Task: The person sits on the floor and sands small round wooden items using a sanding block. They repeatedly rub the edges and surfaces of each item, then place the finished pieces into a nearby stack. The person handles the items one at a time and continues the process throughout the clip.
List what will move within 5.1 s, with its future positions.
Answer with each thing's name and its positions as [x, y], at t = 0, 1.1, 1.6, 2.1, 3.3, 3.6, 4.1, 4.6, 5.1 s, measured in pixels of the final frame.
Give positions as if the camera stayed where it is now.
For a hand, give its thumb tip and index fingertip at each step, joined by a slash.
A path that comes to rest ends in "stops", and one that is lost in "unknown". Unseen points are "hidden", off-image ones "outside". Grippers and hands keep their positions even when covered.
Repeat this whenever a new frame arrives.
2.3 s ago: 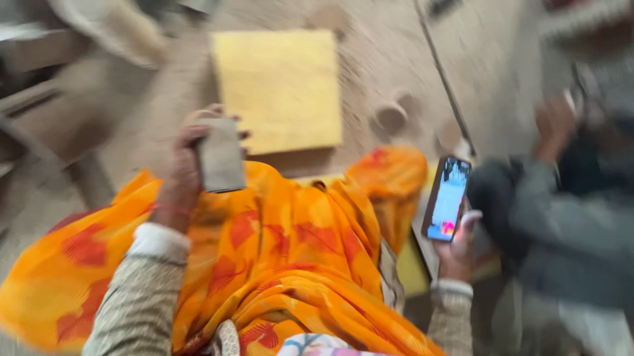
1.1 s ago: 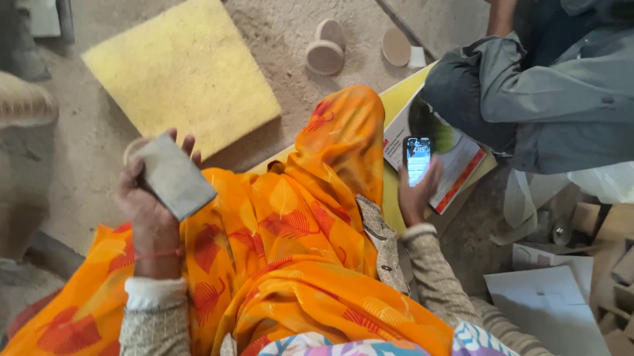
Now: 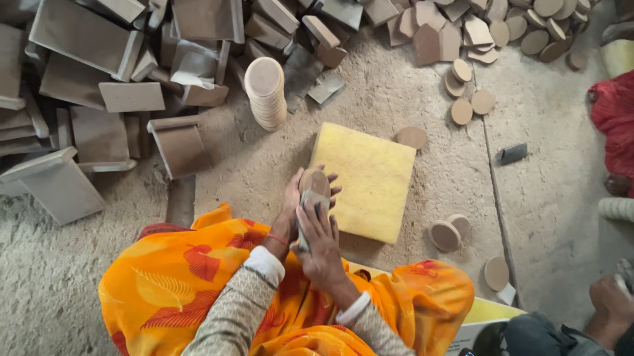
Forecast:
folded grey sandpaper: [312, 213] [321, 192] [315, 208] [312, 205] [331, 153] [295, 215] [290, 218] [282, 212] [283, 212]
small bunch of round wooden discs: [314, 187] [323, 179] [322, 178] [321, 184] [315, 201] [303, 186] [300, 185] [296, 182] [297, 181]
left hand: [300, 163]/[327, 159] [304, 163]/[331, 159] [299, 160]/[324, 152] [299, 171]/[326, 156] [305, 178]/[333, 170] [285, 169]/[303, 158] [281, 170]/[302, 160] [277, 167]/[299, 156] [278, 163]/[301, 155]
right hand: [294, 247]/[301, 211] [306, 216]/[315, 179] [300, 229]/[311, 193] [299, 234]/[306, 196] [305, 171]/[326, 141] [278, 242]/[293, 206] [278, 245]/[289, 211] [267, 244]/[285, 205] [266, 245]/[285, 206]

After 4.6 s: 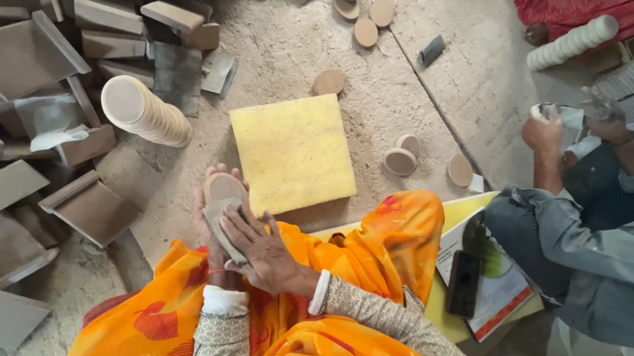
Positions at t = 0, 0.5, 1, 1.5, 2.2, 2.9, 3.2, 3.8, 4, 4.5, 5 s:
folded grey sandpaper: [227, 227] [228, 227] [230, 229] [237, 224] [258, 162] [267, 192] [265, 174] [255, 167] [257, 215] [250, 209] [244, 196]
small bunch of round wooden discs: [225, 193] [227, 190] [228, 195] [235, 195] [260, 199] [263, 185] [274, 188] [269, 188] [246, 178] stops
left hand: [196, 190]/[214, 167] [198, 185]/[217, 164] [199, 188]/[220, 169] [207, 189]/[227, 171] [243, 177]/[263, 165] [246, 172]/[254, 163] [255, 175]/[266, 166] [250, 172]/[256, 167] [229, 172]/[237, 167] [229, 177]/[247, 170] [230, 177]/[246, 170]
right hand: [229, 264]/[225, 220] [228, 265]/[226, 221] [233, 263]/[230, 224] [237, 255]/[236, 217] [249, 185]/[253, 153] [275, 219]/[265, 186] [267, 200]/[251, 163] [266, 174]/[243, 155] [268, 233]/[248, 211] [264, 226]/[236, 207] [264, 214]/[234, 196]

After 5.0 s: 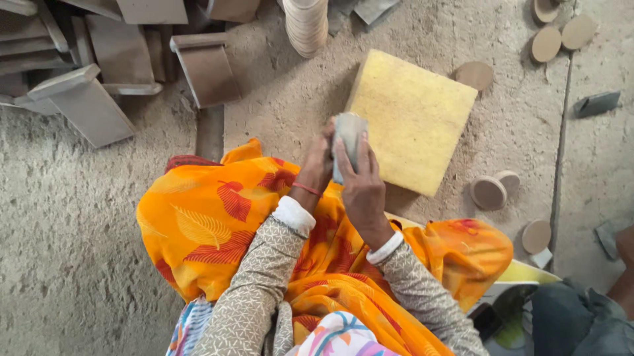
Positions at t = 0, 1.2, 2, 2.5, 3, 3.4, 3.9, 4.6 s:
folded grey sandpaper: [348, 144] [376, 123] [350, 155] [396, 134] [370, 131] [373, 124] [368, 125] [350, 134]
small bunch of round wooden discs: [347, 131] [357, 142] [344, 126] [358, 129] [357, 145] [357, 143] [355, 136] [343, 131]
left hand: [332, 117]/[349, 119] [350, 119]/[362, 116] [332, 114]/[345, 110] [350, 114]/[360, 116] [351, 123]/[363, 119] [352, 123]/[365, 120] [346, 114]/[353, 110] [333, 111]/[345, 111]
right hand: [352, 171]/[342, 139] [382, 148]/[372, 110] [356, 180]/[348, 148] [390, 150]/[396, 119] [367, 153]/[373, 116] [375, 150]/[377, 112] [360, 160]/[367, 114] [361, 159]/[353, 117]

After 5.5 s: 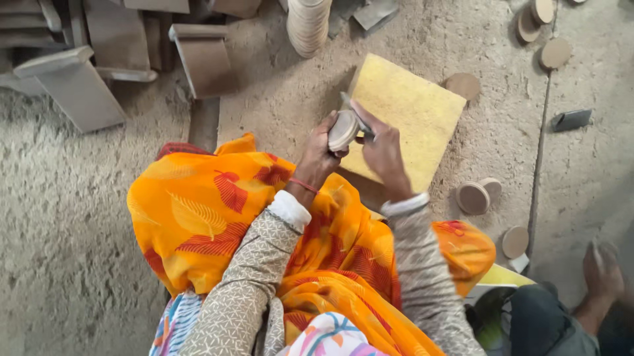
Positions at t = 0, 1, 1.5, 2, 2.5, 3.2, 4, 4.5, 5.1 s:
folded grey sandpaper: [358, 116] [366, 150] [405, 143] [367, 147] [376, 154] [383, 145] [390, 145] [397, 157] [383, 158]
small bunch of round wooden discs: [343, 131] [351, 127] [364, 121] [357, 139] [363, 143] [370, 148] [375, 152] [380, 150] [366, 152]
left hand: [333, 109]/[345, 117] [340, 111]/[347, 108] [369, 121]/[363, 101] [373, 142]/[372, 129] [378, 155]/[377, 139] [368, 152]/[376, 142] [376, 158]/[385, 146] [381, 160]/[384, 147] [371, 159]/[374, 147]
right hand: [366, 136]/[353, 101] [364, 147]/[355, 140] [397, 162]/[414, 133] [369, 163]/[380, 129] [368, 171]/[388, 142] [360, 165]/[375, 136] [364, 169]/[386, 139] [386, 155]/[376, 146] [372, 163]/[366, 148]

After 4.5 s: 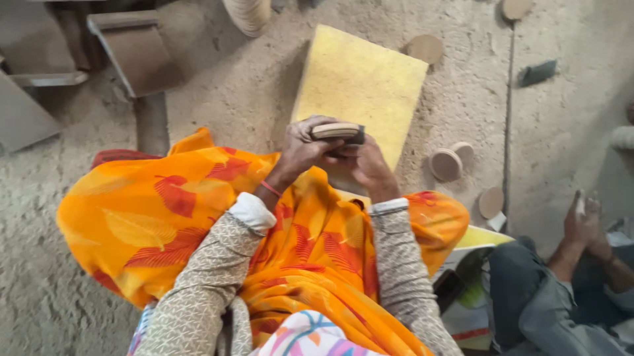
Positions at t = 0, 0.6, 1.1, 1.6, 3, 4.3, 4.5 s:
folded grey sandpaper: [357, 135] [343, 138] [323, 126] [326, 129] [329, 134] [337, 129] [335, 131]
small bunch of round wooden discs: [335, 131] [322, 134] [311, 136] [314, 136] hidden [327, 136] [329, 135]
left hand: [338, 141]/[339, 127] [328, 141]/[330, 128] [318, 143]/[320, 138] [316, 141]/[322, 130] [316, 136]/[321, 127] [324, 144]/[331, 131] [322, 131]/[329, 122]
right hand: [345, 134]/[333, 126] [332, 145]/[324, 129] [322, 141]/[332, 115] [323, 149]/[329, 122] [320, 150]/[335, 125] [330, 145]/[334, 126] [325, 153]/[342, 126]

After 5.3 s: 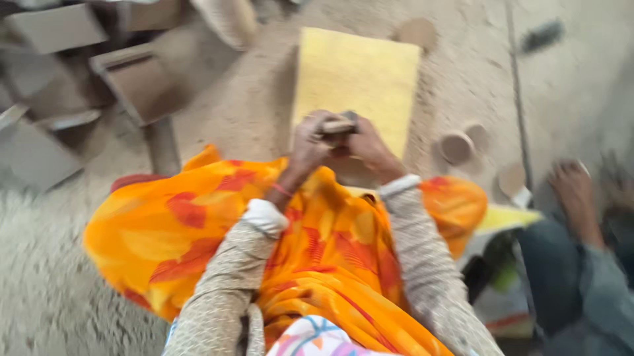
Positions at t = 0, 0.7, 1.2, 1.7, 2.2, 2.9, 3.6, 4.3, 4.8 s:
folded grey sandpaper: [349, 123] [342, 113] [342, 110] [340, 110] [350, 114] [325, 121] [354, 131] [373, 137] [347, 124]
small bunch of round wooden discs: [337, 127] [326, 116] [326, 116] [324, 118] [331, 116] [319, 121] [328, 129] [338, 131] [333, 124]
left hand: [340, 141]/[338, 125] [327, 121]/[328, 109] [330, 124]/[328, 113] [330, 123]/[327, 114] [337, 123]/[336, 107] [330, 126]/[324, 115] [331, 136]/[332, 120] [327, 137]/[337, 127] [325, 133]/[335, 122]
right hand: [331, 137]/[333, 124] [332, 136]/[345, 103] [341, 122]/[337, 101] [321, 136]/[327, 108] [347, 125]/[335, 112] [325, 142]/[336, 103] [344, 160]/[352, 128] [369, 131]/[372, 117] [351, 137]/[351, 107]

